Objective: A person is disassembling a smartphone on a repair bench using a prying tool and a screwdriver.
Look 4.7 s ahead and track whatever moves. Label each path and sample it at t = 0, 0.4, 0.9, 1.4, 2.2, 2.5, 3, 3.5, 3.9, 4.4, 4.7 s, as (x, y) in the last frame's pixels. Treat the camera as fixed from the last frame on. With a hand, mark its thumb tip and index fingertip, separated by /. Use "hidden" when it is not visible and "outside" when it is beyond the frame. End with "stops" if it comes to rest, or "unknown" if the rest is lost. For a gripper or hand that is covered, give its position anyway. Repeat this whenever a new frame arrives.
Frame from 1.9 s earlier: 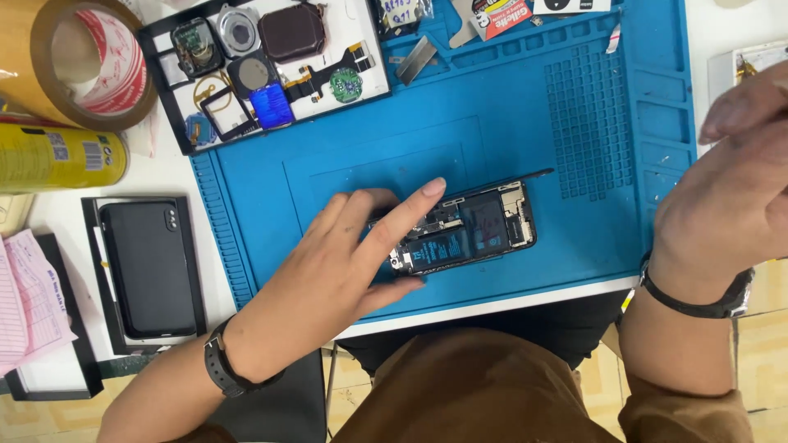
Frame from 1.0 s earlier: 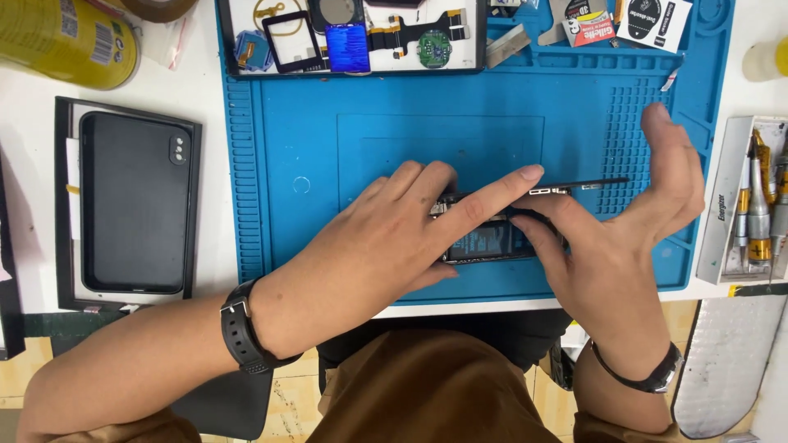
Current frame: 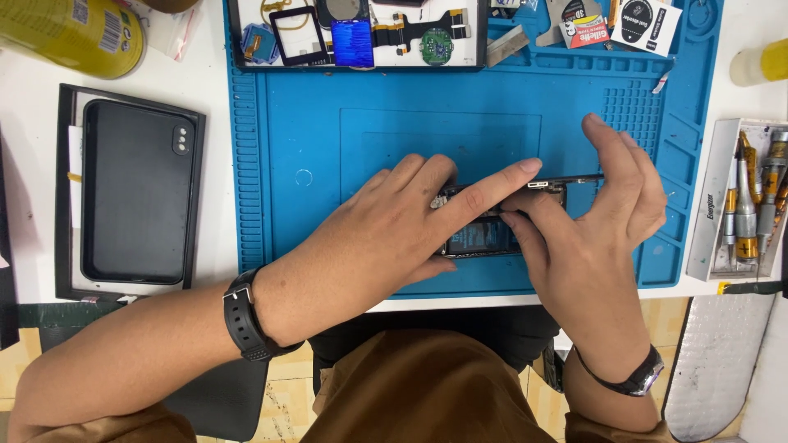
opened black smartphone: (496, 224) (496, 225) (496, 226) (496, 225) (497, 228) (499, 229) (509, 226) (518, 225) stops
blue translucent battery film: (483, 236) (483, 237) (483, 238) (482, 238) (488, 239) (497, 238) (508, 239) (517, 237) stops
right hand: (513, 201)/(515, 208) (512, 200)/(515, 205) (515, 201)/(527, 221) (527, 210)/(537, 217) (530, 228)/(529, 229) (562, 226)/(560, 226) (571, 225)/(562, 223) (579, 226)/(566, 222) (581, 227)/(572, 217) (581, 227)/(572, 217) (565, 226)/(564, 214)

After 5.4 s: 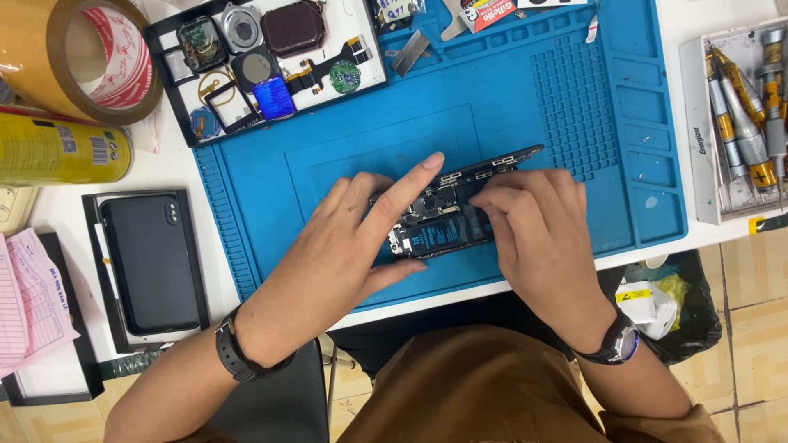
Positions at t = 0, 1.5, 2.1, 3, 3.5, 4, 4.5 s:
opened black smartphone: (451, 215) (457, 216) (430, 204) (469, 204) (450, 210) stops
blue translucent battery film: (448, 230) (457, 372) (667, 304) hidden hidden hidden hidden
left hand: (422, 265)/(432, 165) (425, 268)/(432, 165) (396, 266)/(388, 146) (430, 264)/(443, 145) (415, 272)/(425, 145) (410, 275)/(415, 144) (416, 275)/(421, 142)
right hand: (492, 199)/(482, 197) (525, 369)/(513, 384) (669, 313)/(671, 310) unknown

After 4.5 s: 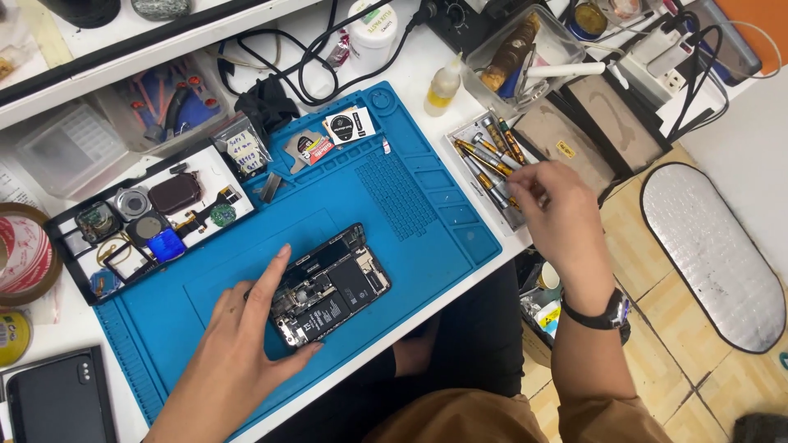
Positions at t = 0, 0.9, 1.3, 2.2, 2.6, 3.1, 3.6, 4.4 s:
opened black smartphone: (330, 293) (314, 298) (307, 297) (332, 292) (311, 294) (293, 292) (287, 291) (285, 290)
silver and orange precision screwdriver: hidden (501, 152) (518, 140) (503, 132) (509, 141) (321, 265) (331, 261) (352, 256)
left hand: (317, 354)/(285, 247) (312, 346)/(280, 260) (310, 345)/(274, 265) (318, 352)/(291, 255) (309, 344)/(276, 256) (306, 340)/(259, 252) (301, 335)/(257, 253) (303, 334)/(253, 252)
right hand: (517, 186)/(512, 178) (520, 167)/(532, 164) (541, 163)/(537, 158) (497, 134)/(490, 128) (529, 139)/(514, 134) (312, 275)/(331, 252) (326, 271)/(344, 244) (335, 267)/(364, 276)

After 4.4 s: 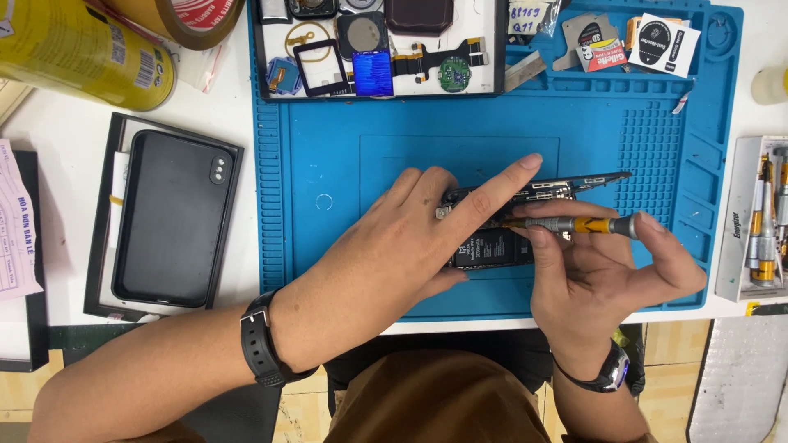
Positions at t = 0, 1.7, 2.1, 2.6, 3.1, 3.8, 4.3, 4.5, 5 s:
opened black smartphone: (505, 231) (574, 202) (531, 219) (518, 191) (512, 172) (507, 184) (498, 175) (499, 173) (492, 174)
silver and orange precision screwdriver: (571, 225) hidden (569, 208) (599, 175) (577, 181) (556, 188) (580, 185) (580, 184) (555, 210)
left hand: (469, 279)/(527, 171) (518, 244)/(661, 35) (487, 268)/(559, 137) (472, 242)/(541, 119) (474, 184)/(539, 122) (464, 182)/(537, 133) (459, 171)/(532, 131) stops
right hand: (546, 226)/(563, 254) (518, 148)/(536, 88) (549, 217)/(608, 184) (555, 178)/(654, 162) (535, 180)/(615, 166) (523, 188)/(580, 182) (548, 189)/(611, 155) (550, 190)/(606, 155) (507, 210)/(575, 175)

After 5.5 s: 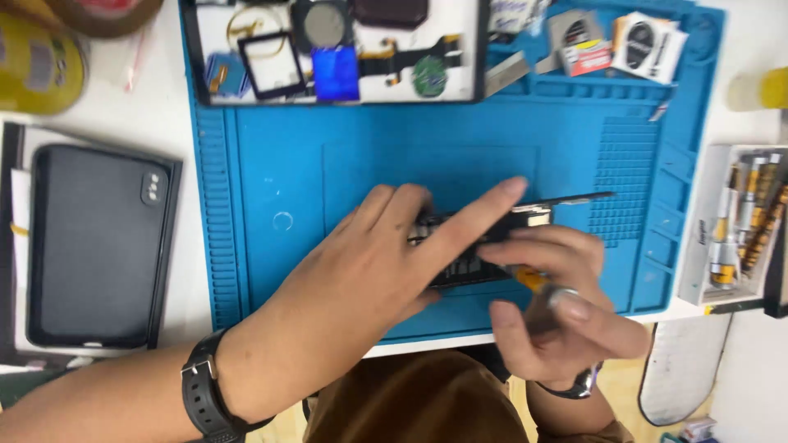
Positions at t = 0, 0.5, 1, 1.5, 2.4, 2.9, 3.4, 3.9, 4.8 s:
opened black smartphone: (480, 246) (500, 266) (491, 265) (493, 260) (504, 251) (505, 254) stops
silver and orange precision screwdriver: (532, 279) (559, 300) (538, 276) (604, 290) (687, 224) (662, 213) (737, 212) (754, 120) hidden
left hand: (432, 274)/(510, 192) (455, 315)/(528, 195) (445, 311)/(522, 201) (441, 313)/(518, 198) (446, 306)/(508, 183) (445, 306)/(510, 185) (441, 309)/(504, 187) (441, 311)/(508, 190) (440, 307)/(519, 200)
right hand: (501, 293)/(568, 301) (521, 311)/(586, 322) (492, 275)/(580, 278) (541, 272)/(659, 283) (655, 204)/(662, 174) (668, 202)/(649, 174) (691, 194)/(687, 172) (724, 125)/(728, 105) unknown

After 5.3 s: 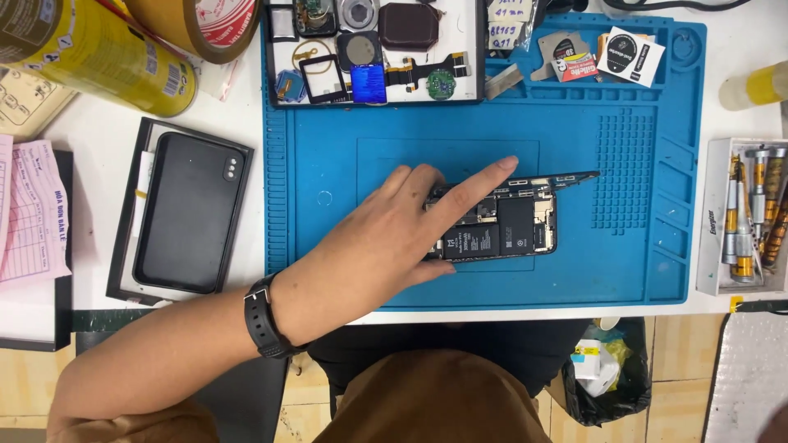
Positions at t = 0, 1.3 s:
right hand: outside/(767, 334) (459, 232)/(512, 254)

